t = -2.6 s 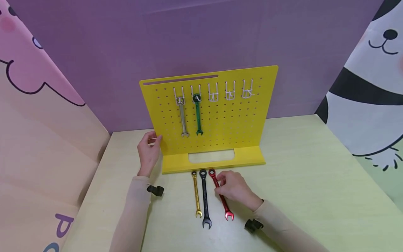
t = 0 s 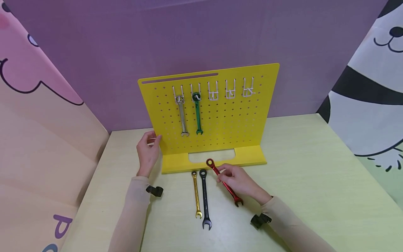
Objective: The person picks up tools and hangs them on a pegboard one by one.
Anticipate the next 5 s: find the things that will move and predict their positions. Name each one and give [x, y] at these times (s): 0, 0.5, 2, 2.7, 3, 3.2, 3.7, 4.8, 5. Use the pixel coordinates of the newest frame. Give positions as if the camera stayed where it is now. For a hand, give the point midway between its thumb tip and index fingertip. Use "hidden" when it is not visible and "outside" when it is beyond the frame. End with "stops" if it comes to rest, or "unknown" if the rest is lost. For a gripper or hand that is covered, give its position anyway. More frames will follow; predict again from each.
red wrench: [225, 183] [223, 173] [219, 140] [218, 122] [216, 120] [216, 119] [216, 116] [214, 113] [215, 113]
right hand: [224, 173] [226, 162] [225, 136] [223, 118] [222, 116] [222, 115] [221, 112] [221, 124] [221, 126]

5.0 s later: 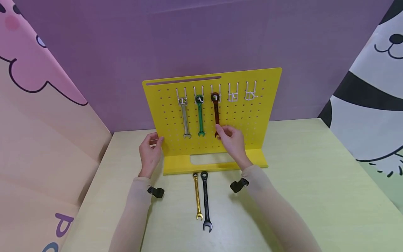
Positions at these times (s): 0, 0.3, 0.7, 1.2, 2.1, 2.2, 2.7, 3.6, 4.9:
black wrench: [206, 202] [206, 202] [206, 202] [206, 202] [206, 202] [206, 202] [206, 202] [209, 201] [221, 193]
right hand: [223, 128] [224, 133] [224, 136] [221, 149] [217, 169] [214, 177] [212, 191] [214, 190] [224, 190]

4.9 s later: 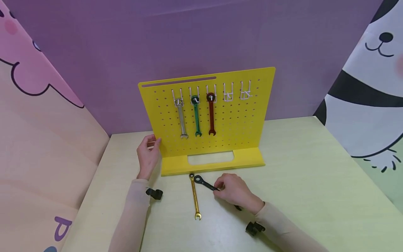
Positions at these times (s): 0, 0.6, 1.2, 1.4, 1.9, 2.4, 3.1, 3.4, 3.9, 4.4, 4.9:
black wrench: [219, 193] [221, 190] [221, 195] [221, 195] [222, 195] [219, 190] [218, 179] [219, 173] [222, 162] [227, 154] [230, 145]
right hand: [222, 189] [224, 190] [224, 194] [224, 194] [223, 190] [219, 184] [220, 171] [221, 166] [225, 155] [230, 147] [233, 138]

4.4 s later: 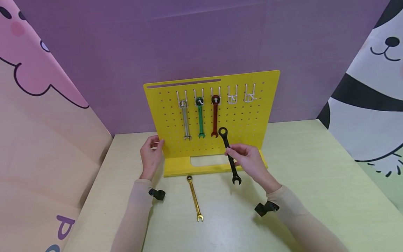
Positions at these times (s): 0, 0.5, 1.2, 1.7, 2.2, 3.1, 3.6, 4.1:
black wrench: [230, 155] [233, 147] [235, 135] [236, 129] [236, 125] [232, 121] stops
right hand: [233, 149] [236, 140] [240, 129] [241, 123] [240, 118] stops

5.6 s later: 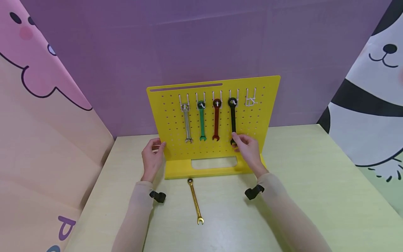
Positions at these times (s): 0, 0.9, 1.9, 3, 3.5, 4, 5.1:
right hand: [239, 135] [239, 140] [240, 146] [217, 176] [205, 191] [200, 195] [210, 197]

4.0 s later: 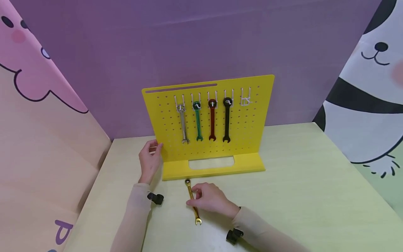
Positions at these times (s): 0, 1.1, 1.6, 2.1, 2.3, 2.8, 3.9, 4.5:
gold wrench: [193, 202] [199, 198] [200, 197] [199, 189] [199, 186] [200, 183] [209, 169] [215, 157]
right hand: [197, 195] [207, 197] [206, 196] [205, 187] [206, 184] [207, 180] [214, 167] [221, 156]

